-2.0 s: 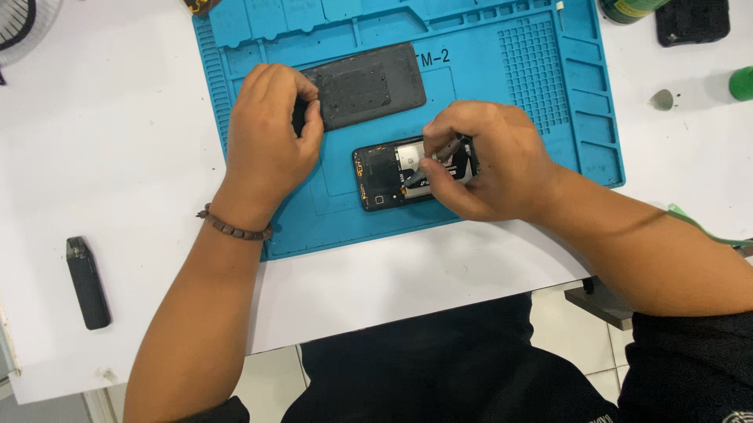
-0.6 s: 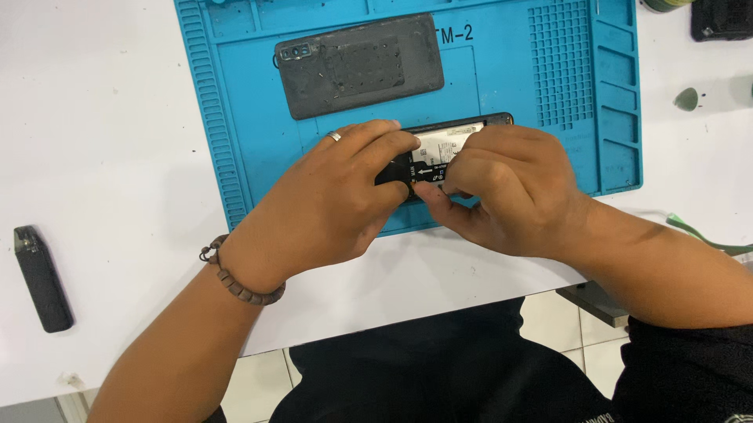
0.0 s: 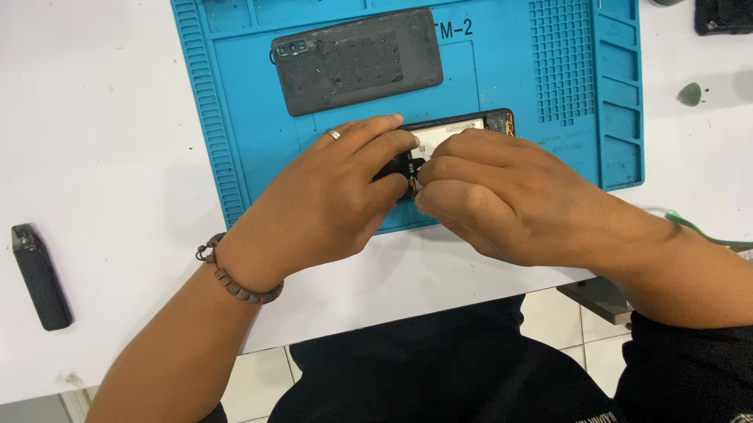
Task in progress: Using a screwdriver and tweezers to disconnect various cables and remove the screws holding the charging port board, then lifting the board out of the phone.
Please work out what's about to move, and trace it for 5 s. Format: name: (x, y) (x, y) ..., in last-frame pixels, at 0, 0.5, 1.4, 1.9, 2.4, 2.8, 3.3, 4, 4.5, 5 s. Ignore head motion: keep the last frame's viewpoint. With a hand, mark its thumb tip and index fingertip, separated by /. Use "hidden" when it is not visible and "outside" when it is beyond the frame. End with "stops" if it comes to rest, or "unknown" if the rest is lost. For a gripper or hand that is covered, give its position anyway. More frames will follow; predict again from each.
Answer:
right hand: (435, 183)/(430, 196) (417, 196)/(452, 179) (420, 193)/(445, 178) (416, 223)/(438, 183) (452, 198)/(433, 210) (418, 197)/(453, 172) (444, 212)/(436, 202) (445, 205)/(441, 205) (439, 191)/(441, 187) (418, 196)/(454, 165)

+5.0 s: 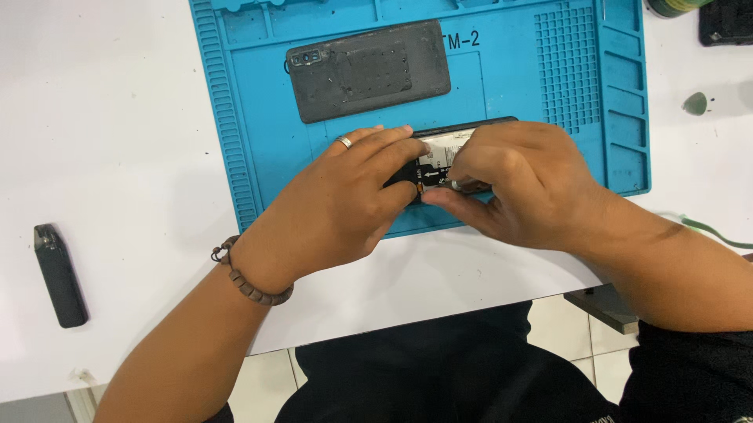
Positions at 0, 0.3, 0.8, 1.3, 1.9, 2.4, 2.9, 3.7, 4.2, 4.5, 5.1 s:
silver precision screwdriver: (449, 183) (453, 180) (459, 175) (466, 170) (524, 122) (456, 165) (513, 107) (468, 131) (451, 135) (441, 153) (449, 146)
opened black phone with exposed battery: (448, 160) (450, 159) (449, 161) (448, 162) (442, 167) (442, 167) (441, 166) (464, 168) stops
left hand: (404, 197)/(411, 186) (399, 199)/(409, 190) (397, 199)/(405, 193) (404, 218)/(414, 185) (349, 107)/(336, 126) (331, 78)/(345, 66) (402, 221)/(413, 118) (416, 218)/(409, 140) (397, 209)/(380, 175) stops
right hand: (426, 200)/(460, 170) (460, 191)/(442, 195) (431, 192)/(454, 172) (457, 182)/(469, 151) (506, 128)/(573, 104) (444, 175)/(467, 147) (516, 97)/(553, 65) (453, 134)/(469, 105) (441, 135)/(454, 106) (412, 164)/(438, 134) (415, 180)/(451, 124)

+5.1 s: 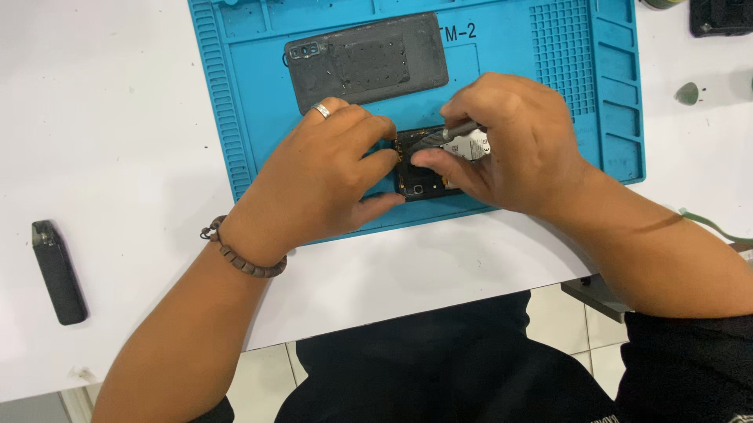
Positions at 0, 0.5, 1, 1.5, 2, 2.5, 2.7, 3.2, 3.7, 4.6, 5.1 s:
silver precision screwdriver: (449, 134) (447, 135) (443, 142) (443, 142) (441, 142) (443, 143) (430, 151) (438, 151) (445, 140) (447, 141) (441, 149)
right hand: (416, 169)/(451, 112) (428, 155)/(441, 116) (446, 146)/(442, 130) (439, 147)/(438, 130) (428, 144)/(443, 137) (421, 155)/(452, 134) (436, 151)/(439, 144) (433, 153)/(440, 140) (432, 147)/(451, 122) (423, 170)/(447, 124) (447, 151)/(444, 138)

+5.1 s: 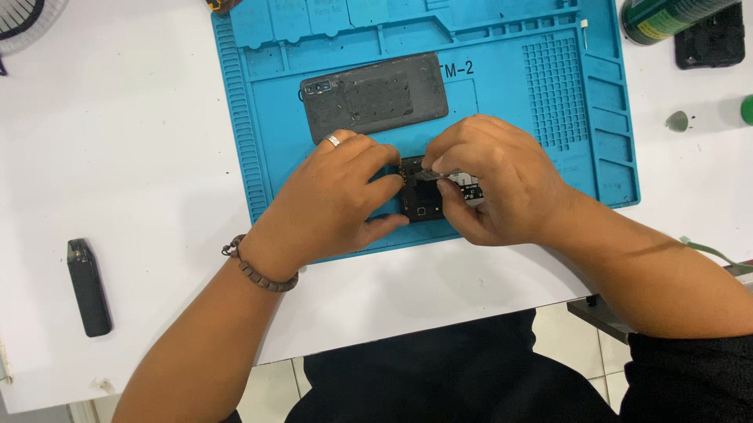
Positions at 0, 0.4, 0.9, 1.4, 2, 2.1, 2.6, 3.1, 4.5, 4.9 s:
silver precision screwdriver: (440, 175) (442, 171) (445, 166) (446, 169) (441, 175) (439, 174) (435, 173) (437, 162) (449, 165) (447, 162)
opened black phone with exposed battery: (464, 183) (464, 183) (464, 181) (464, 180) (475, 180) (476, 182) (474, 182) (473, 172) (454, 146) (461, 157)
left hand: (403, 224)/(392, 188) (405, 222)/(392, 188) (405, 221)/(392, 191) (407, 221)/(394, 187) (412, 222)/(399, 190) (412, 225)/(399, 193) (411, 226)/(402, 191) (411, 216)/(397, 180) (396, 162)/(391, 164) (413, 196)/(393, 168)
right hand: (446, 177)/(442, 166) (429, 171)/(444, 161) (424, 175)/(451, 157) (421, 184)/(449, 162) (426, 188)/(450, 176) (436, 188)/(451, 181) (429, 187)/(449, 170) (445, 170)/(449, 168) (434, 184)/(470, 164) (440, 176)/(463, 165)

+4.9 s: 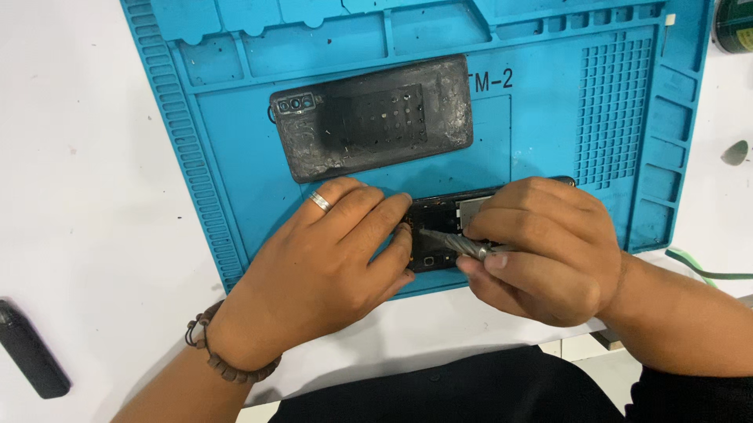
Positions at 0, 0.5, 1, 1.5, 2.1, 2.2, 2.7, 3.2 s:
silver precision screwdriver: (476, 249) (480, 250) (481, 250) (479, 251) (499, 258) (497, 255) (493, 228) (469, 248)
opened black phone with exposed battery: (489, 224) (496, 223) (498, 225) (498, 224) (493, 253) stops
left hand: (423, 264)/(400, 231) (424, 263)/(406, 229) (430, 268)/(404, 234) (433, 265)/(407, 231) (424, 284)/(412, 245) (422, 283)/(417, 240) (417, 270)/(415, 233) (416, 271)/(403, 247)
right hand: (466, 265)/(500, 263) (466, 261)/(500, 261) (450, 261)/(502, 261) (449, 275)/(500, 261) (485, 264)/(521, 254) (479, 255)/(514, 250) (472, 230)/(510, 216) (441, 236)/(479, 245)

